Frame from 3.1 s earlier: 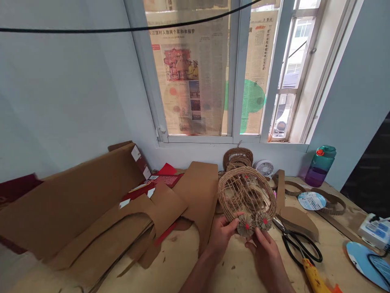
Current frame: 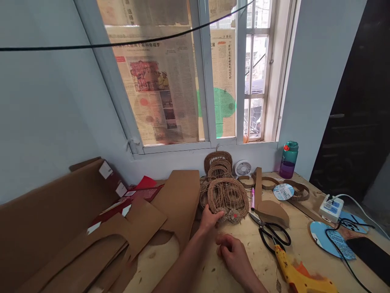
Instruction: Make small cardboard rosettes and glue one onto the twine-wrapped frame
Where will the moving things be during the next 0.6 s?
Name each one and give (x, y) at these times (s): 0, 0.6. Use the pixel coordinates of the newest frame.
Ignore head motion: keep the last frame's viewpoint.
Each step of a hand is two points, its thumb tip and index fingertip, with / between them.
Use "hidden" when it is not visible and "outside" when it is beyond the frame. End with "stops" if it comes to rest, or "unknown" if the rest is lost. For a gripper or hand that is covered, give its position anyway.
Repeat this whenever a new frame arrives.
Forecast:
left hand: (224, 213)/(217, 206) (221, 222)/(214, 211)

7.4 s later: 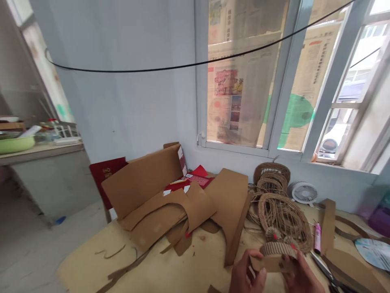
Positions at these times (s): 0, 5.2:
corrugated cardboard strip: (278, 254) (253, 257)
left hand: (266, 270)/(261, 261) (268, 273)/(263, 276)
right hand: (297, 255)/(291, 253) (264, 269)/(262, 258)

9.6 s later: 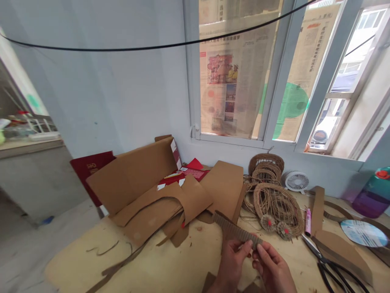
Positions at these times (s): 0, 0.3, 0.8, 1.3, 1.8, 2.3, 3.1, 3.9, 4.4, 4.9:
corrugated cardboard strip: (236, 230) (236, 231) (235, 228) (235, 229) (236, 229) (236, 229) (234, 242) (232, 246) (253, 263) (257, 258)
left hand: (254, 241)/(256, 245) (250, 240)/(253, 241) (250, 240)/(253, 244) (250, 239)/(253, 241) (250, 239)/(254, 244) (250, 237)/(254, 243) (220, 216)/(229, 215) (221, 216)/(230, 223) (254, 245)/(261, 265) (264, 255)/(269, 261)
right hand: (258, 248)/(255, 244) (255, 249)/(254, 248) (258, 248)/(254, 256) (256, 248)/(253, 253) (254, 251)/(254, 257) (254, 250)/(253, 262) (246, 255)/(250, 276) (243, 261)/(247, 282) (262, 255)/(249, 239) (260, 247)/(247, 241)

